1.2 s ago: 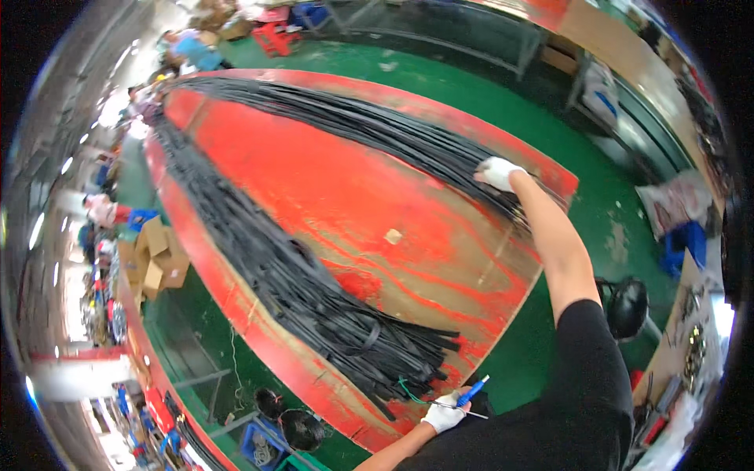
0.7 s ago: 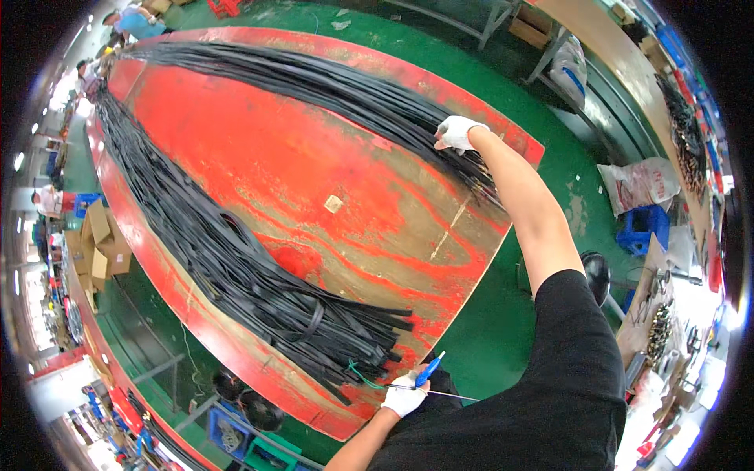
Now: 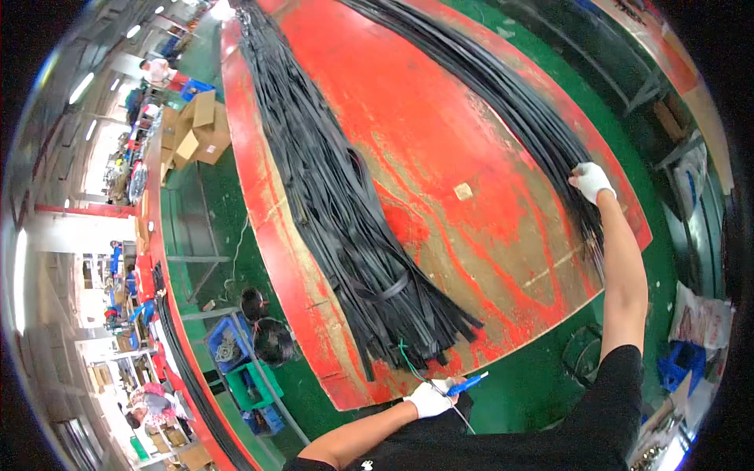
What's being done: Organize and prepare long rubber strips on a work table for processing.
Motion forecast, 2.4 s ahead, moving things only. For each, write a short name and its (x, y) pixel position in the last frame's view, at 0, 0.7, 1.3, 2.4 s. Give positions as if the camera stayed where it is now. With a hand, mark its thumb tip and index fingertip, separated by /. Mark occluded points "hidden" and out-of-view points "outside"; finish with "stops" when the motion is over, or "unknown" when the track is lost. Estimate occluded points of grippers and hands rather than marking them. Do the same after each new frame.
blue-handled tool: (467, 384) (462, 384) (459, 386) (330, 366)
thin metal rod with green cord: (438, 391) (439, 397) (437, 398) (367, 359)
left hand: (457, 395)/(463, 381) (455, 397)/(458, 382) (452, 398)/(456, 383) (334, 381)/(332, 370)
right hand: (573, 182)/(575, 174) (560, 173)/(562, 167) (571, 225)/(573, 219) (374, 420)/(381, 402)

